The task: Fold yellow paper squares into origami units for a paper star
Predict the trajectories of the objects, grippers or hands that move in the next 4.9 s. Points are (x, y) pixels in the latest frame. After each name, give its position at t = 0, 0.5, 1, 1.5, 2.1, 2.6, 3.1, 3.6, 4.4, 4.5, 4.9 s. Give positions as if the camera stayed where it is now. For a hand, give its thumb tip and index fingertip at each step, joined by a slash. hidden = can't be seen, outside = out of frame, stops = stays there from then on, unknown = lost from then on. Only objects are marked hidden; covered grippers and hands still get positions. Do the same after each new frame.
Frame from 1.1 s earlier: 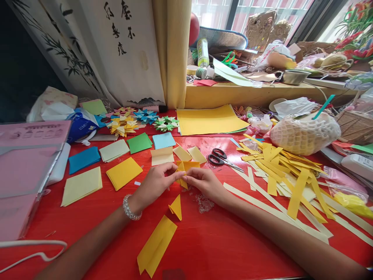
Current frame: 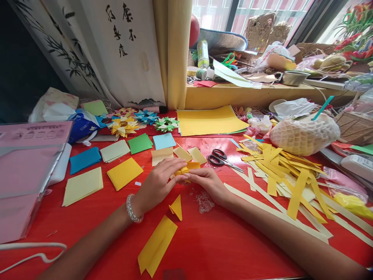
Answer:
left hand: (184, 176)/(190, 164) (185, 175)/(188, 168) (184, 172)/(188, 170) (182, 169)/(188, 168) (183, 171)/(186, 168) (185, 177)/(192, 166) (183, 179)/(192, 168) (176, 173)/(186, 170) (179, 168)/(184, 167) (179, 167)/(183, 166) (176, 169)/(183, 167)
right hand: (187, 175)/(181, 182) (185, 177)/(178, 182) (185, 174)/(180, 172) (185, 175)/(181, 163) (187, 172)/(183, 177) (187, 172)/(182, 176) (187, 174)/(182, 180) (190, 167)/(184, 170) (182, 179)/(185, 190) stops

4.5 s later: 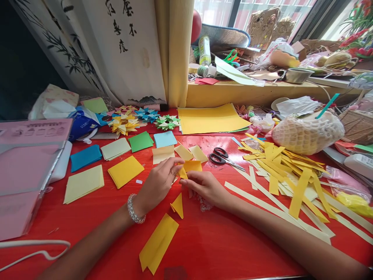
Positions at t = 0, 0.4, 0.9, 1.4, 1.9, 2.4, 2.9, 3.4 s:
small yellow origami unit: (183, 173) (184, 172) (184, 179) (182, 176) (184, 165) (172, 166) stops
yellow paper square: (159, 243) (159, 243) (159, 243) (159, 243) (159, 243) (159, 243) (159, 243) (143, 253)
left hand: (180, 166)/(184, 164) (177, 167)/(185, 165) (184, 171)/(182, 178) (182, 167)/(180, 177) (178, 164)/(181, 167) (169, 158)/(172, 157) (176, 236)/(183, 238) (165, 228)/(157, 232)
right hand: (182, 179)/(188, 190) (184, 178)/(188, 191) (187, 184)/(197, 195) (184, 181)/(189, 194) (189, 169)/(192, 182) (190, 166)/(199, 190) stops

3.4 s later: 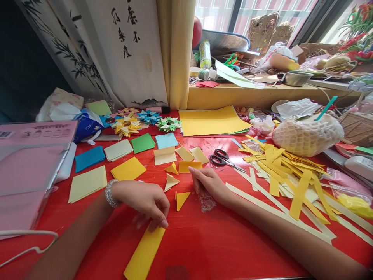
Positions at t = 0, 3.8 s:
yellow paper square: (146, 250) (184, 177)
left hand: (167, 227)/(159, 231) (154, 207)/(148, 199)
right hand: (190, 168)/(199, 190) (188, 170)/(193, 183)

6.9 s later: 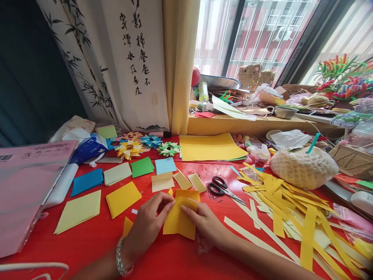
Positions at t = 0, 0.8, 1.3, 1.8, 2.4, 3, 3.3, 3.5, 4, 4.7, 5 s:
left hand: (173, 202)/(173, 204) (174, 218)/(182, 211) (175, 219)/(183, 214) (176, 221)/(182, 217) (177, 219)/(181, 217) (179, 209)/(182, 214) (178, 208)/(184, 208) (177, 207)/(185, 207) (176, 205)/(183, 203) (178, 203)/(177, 211) (180, 203)/(179, 205)
right hand: (182, 206)/(176, 210) (184, 204)/(179, 208) (184, 204)/(179, 210) (184, 205)/(180, 211) (184, 208)/(179, 208) (180, 213)/(176, 200) (180, 211)/(178, 197) (180, 211)/(178, 197) (179, 209)/(177, 209) (179, 216)/(176, 217) (185, 201)/(181, 204)

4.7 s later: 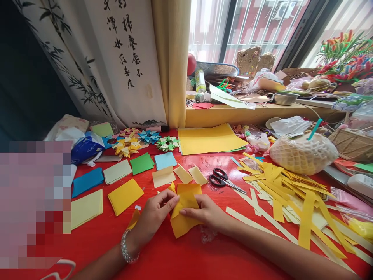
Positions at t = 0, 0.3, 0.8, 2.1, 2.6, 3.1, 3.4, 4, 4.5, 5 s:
right hand: (182, 211)/(179, 211) (187, 196)/(183, 199) (189, 193)/(183, 187) (186, 199)/(179, 194) (188, 193)/(180, 189) (186, 198)/(178, 195) (185, 199)/(178, 197) (183, 200)/(177, 197) (184, 199)/(180, 198) (185, 201)/(186, 205)

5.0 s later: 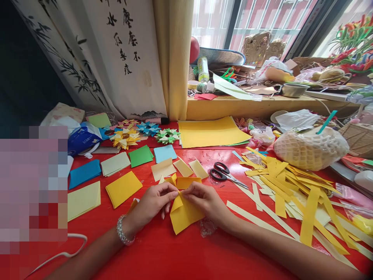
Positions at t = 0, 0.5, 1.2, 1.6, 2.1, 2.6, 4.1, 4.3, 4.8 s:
yellow paper square: (185, 212) (185, 214) (182, 213) (184, 217) (184, 220) (182, 220) (188, 195) stops
left hand: (181, 191)/(179, 197) (180, 191)/(179, 198) (177, 194)/(179, 198) (180, 196)/(181, 202) (180, 195)/(179, 204) (181, 196)/(179, 205) (181, 194)/(178, 193) (179, 190)/(177, 197) (178, 187)/(174, 198)
right hand: (184, 194)/(185, 199) (184, 196)/(184, 200) (182, 197)/(181, 209) (179, 203)/(192, 213) (183, 195)/(183, 212) (180, 201)/(195, 212) (189, 187)/(186, 185) (189, 187)/(182, 185) (190, 187)/(182, 184)

